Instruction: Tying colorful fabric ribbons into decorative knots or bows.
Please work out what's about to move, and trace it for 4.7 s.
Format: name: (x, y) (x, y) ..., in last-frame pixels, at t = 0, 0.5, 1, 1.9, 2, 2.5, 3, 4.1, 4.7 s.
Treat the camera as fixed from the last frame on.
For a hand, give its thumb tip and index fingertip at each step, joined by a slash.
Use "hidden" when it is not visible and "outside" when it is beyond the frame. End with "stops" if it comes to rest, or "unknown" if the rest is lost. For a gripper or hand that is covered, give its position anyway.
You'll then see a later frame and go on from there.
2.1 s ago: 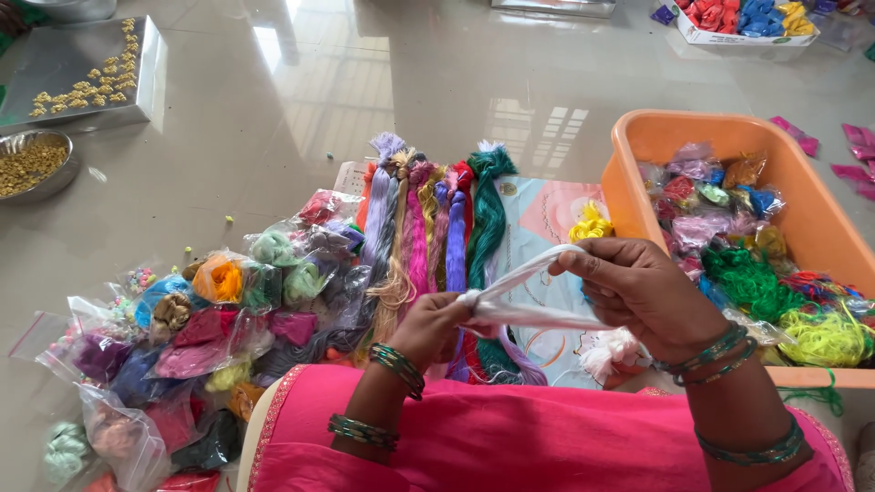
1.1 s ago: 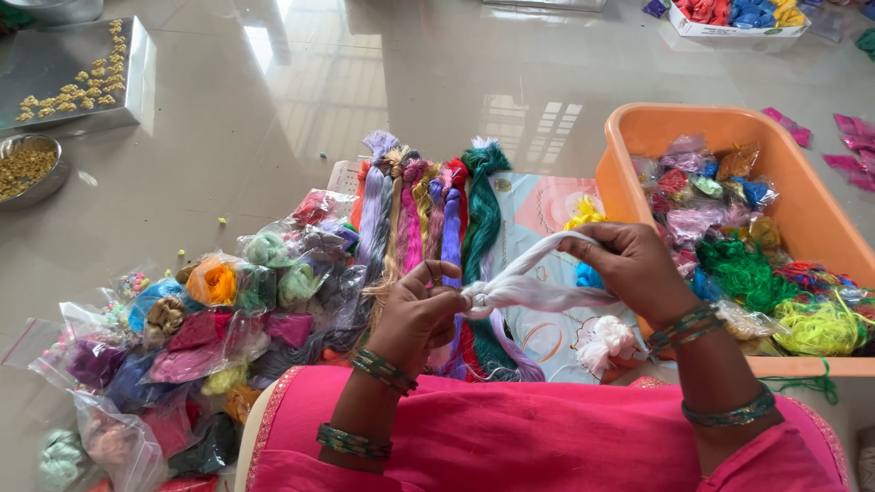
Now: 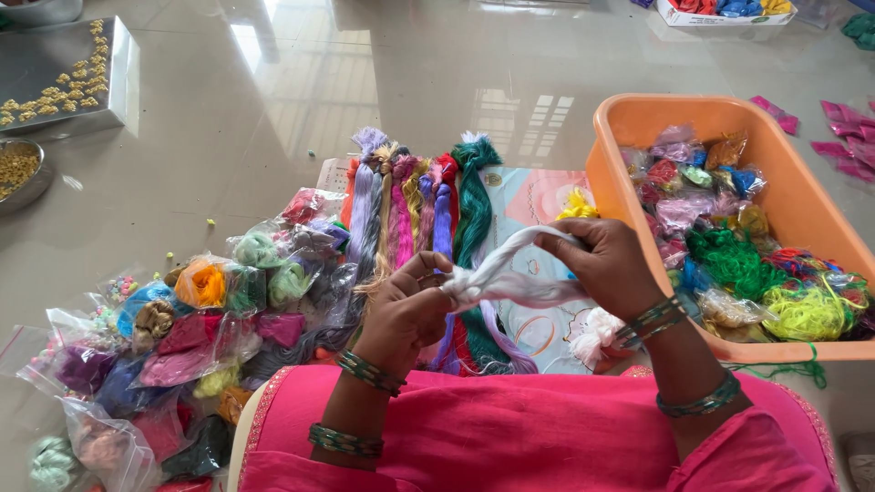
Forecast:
white thread skein: (503, 277) (487, 275) (488, 261) (484, 249) (462, 262) (391, 284) (433, 252) (475, 326) (459, 322)
left hand: (446, 295)/(445, 269) (437, 288)/(427, 248) (425, 287)/(444, 273) (394, 285)/(408, 304) (349, 255)/(367, 281) (175, 243)/(210, 264) (238, 282)/(250, 309) (471, 344)/(474, 349) (455, 330)/(442, 304)
right hand: (543, 243)/(539, 238) (548, 251)/(537, 248) (565, 237)/(557, 243) (582, 221)/(573, 226) (573, 232)/(559, 247) (564, 296)/(550, 292) (627, 209)/(613, 203) (477, 289)/(449, 289) (476, 313)/(456, 319)

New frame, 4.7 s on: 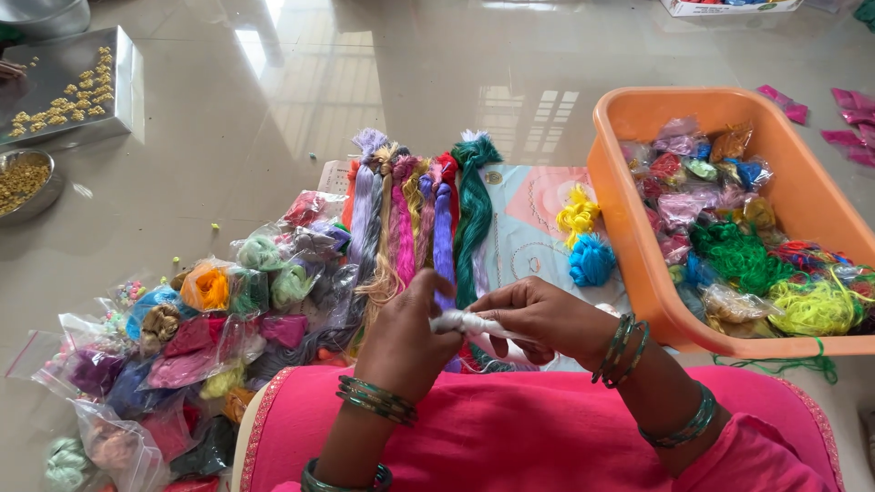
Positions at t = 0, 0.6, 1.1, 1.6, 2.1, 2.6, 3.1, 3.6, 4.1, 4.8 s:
white thread skein: (468, 324) (455, 305) (470, 305) (461, 293) (464, 300) (465, 294) (456, 302) (467, 323) (478, 318) (470, 319)
left hand: (463, 332)/(450, 305) (442, 288)/(453, 299) (456, 292)/(433, 279) (382, 293)/(384, 296) (373, 296)/(376, 303) (342, 293)/(350, 309) (385, 277)/(398, 290) (448, 296)/(468, 321) (467, 344)/(474, 307) (458, 316)/(475, 322)
right hand: (484, 314)/(464, 320) (497, 291)/(480, 277) (480, 302)/(483, 293) (541, 255)/(533, 251) (544, 252)/(540, 245) (561, 248)/(557, 245) (533, 284)/(512, 261) (486, 286)/(468, 285) (492, 278)/(473, 292) (510, 270)/(478, 240)

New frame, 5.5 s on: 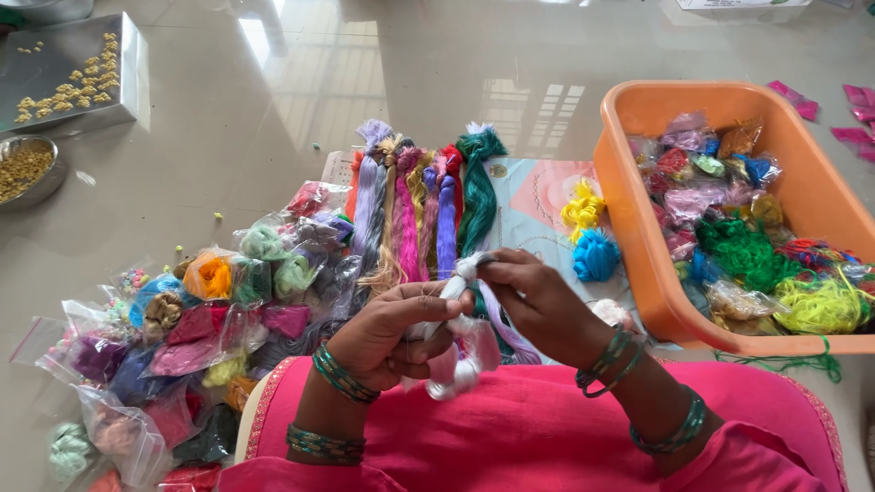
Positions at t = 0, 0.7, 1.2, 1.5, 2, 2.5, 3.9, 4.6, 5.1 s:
white thread skein: (462, 321) (458, 298) (478, 305) (462, 299) (468, 304) (433, 292) (458, 318) (466, 311) (473, 312)
left hand: (448, 302)/(461, 303) (452, 299)/(452, 272) (463, 302)/(474, 295) (448, 281)/(460, 313) (448, 267)/(437, 292) (366, 267)/(368, 296) (450, 306)/(460, 297) (443, 303)/(450, 325) (469, 311)/(458, 308)
right hand: (488, 287)/(470, 280) (489, 281)/(493, 312) (506, 256)/(502, 291) (489, 270)/(471, 265) (485, 281)/(470, 283) (560, 237)/(550, 237) (477, 312)/(458, 275) (483, 309)/(458, 273) (487, 299)/(471, 308)

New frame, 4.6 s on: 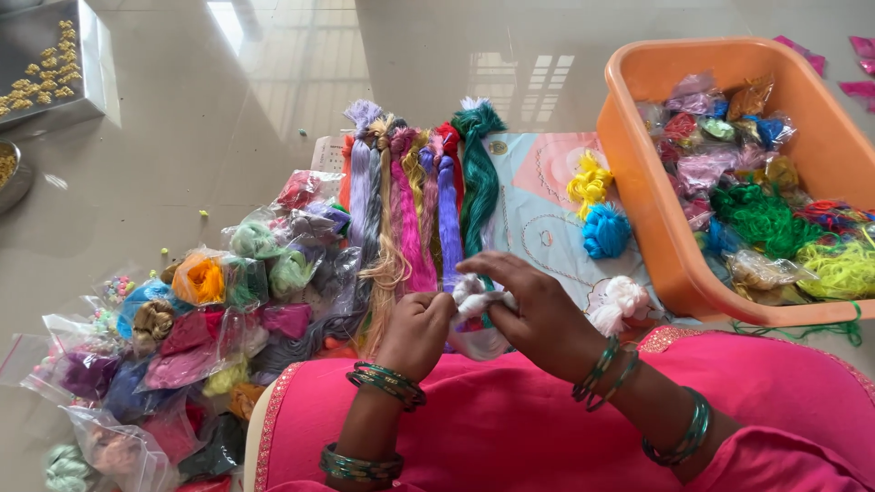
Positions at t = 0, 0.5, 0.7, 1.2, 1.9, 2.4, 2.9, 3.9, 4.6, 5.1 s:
white thread skein: (474, 307) (481, 308) (485, 303) (454, 297) (478, 279) (479, 269) (548, 239) (550, 183) stops
teal green thread skein: (477, 205) (477, 205) (477, 205) (477, 205) (477, 205) (477, 205) (477, 205) (477, 205) (467, 216) (466, 227)
left hand: (448, 299)/(455, 321) (477, 307)/(464, 304) (463, 290)/(473, 302) (433, 269)/(451, 276) (445, 271)/(446, 270) (535, 292)/(518, 279) (480, 287)/(469, 279) (458, 301)/(453, 290) (463, 300)/(455, 289) (462, 289)/(455, 285)
right hand: (492, 305)/(464, 269) (494, 293)/(478, 303) (493, 294)/(473, 289) (477, 312)/(453, 279) (526, 254)/(509, 248) (506, 252)/(486, 266) (550, 242)/(553, 222) (473, 166)/(472, 150) (503, 157)/(500, 140) (509, 190)/(511, 192)

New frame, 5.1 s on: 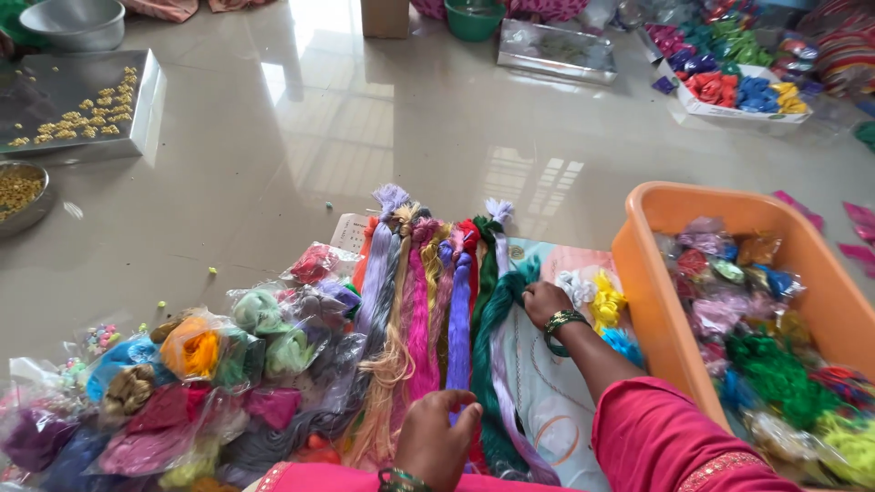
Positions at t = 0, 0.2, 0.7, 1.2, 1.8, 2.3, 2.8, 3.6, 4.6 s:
teal green thread skein: (487, 335) (491, 338) outside outside outside outside outside (631, 484) outside
left hand: (475, 408)/(467, 399) (471, 401)/(464, 398) (463, 401)/(463, 388) (542, 453)/(543, 426) (505, 417)/(515, 411) (495, 420)/(502, 415) (523, 439)/(530, 428) (479, 411)/(489, 418) (268, 410)/(263, 387)
right hand: (525, 291)/(527, 292) (556, 276)/(557, 278) (595, 349)/(586, 334) (580, 367)/(556, 336) (547, 427)/(515, 376) (554, 422)/(526, 392) (558, 425)/(521, 399) (648, 369)/(648, 339) (812, 329)/(853, 297)

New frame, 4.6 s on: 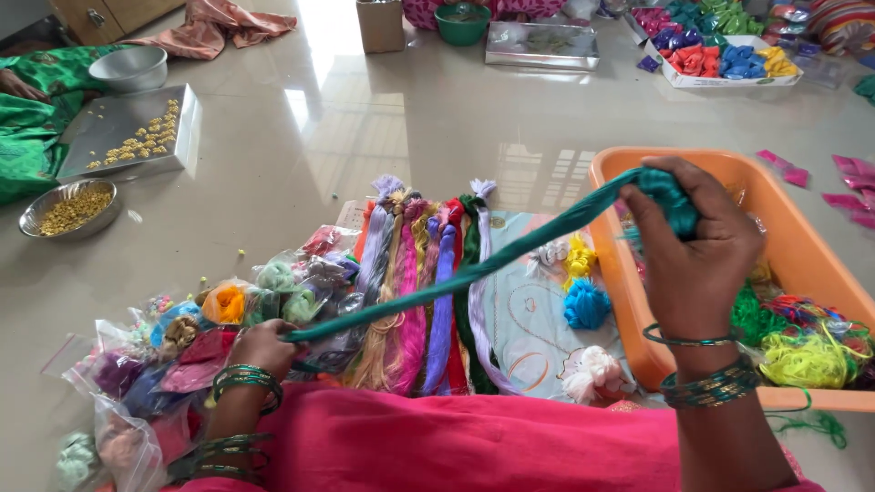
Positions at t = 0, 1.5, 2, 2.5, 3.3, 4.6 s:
teal green thread skein: (472, 275) (509, 219) (461, 229) (501, 281) (531, 216) (631, 367)
left hand: (289, 338)/(285, 323) (449, 346)/(436, 295) (441, 271)/(428, 248) (477, 341)/(428, 245) (439, 344)/(435, 323) (459, 404)/(449, 430)
right hand: (631, 191)/(652, 163) (592, 77)/(579, 20) (527, 187)/(495, 141) (555, 183)/(525, 132) (618, 119)/(600, 77) outside/(871, 326)

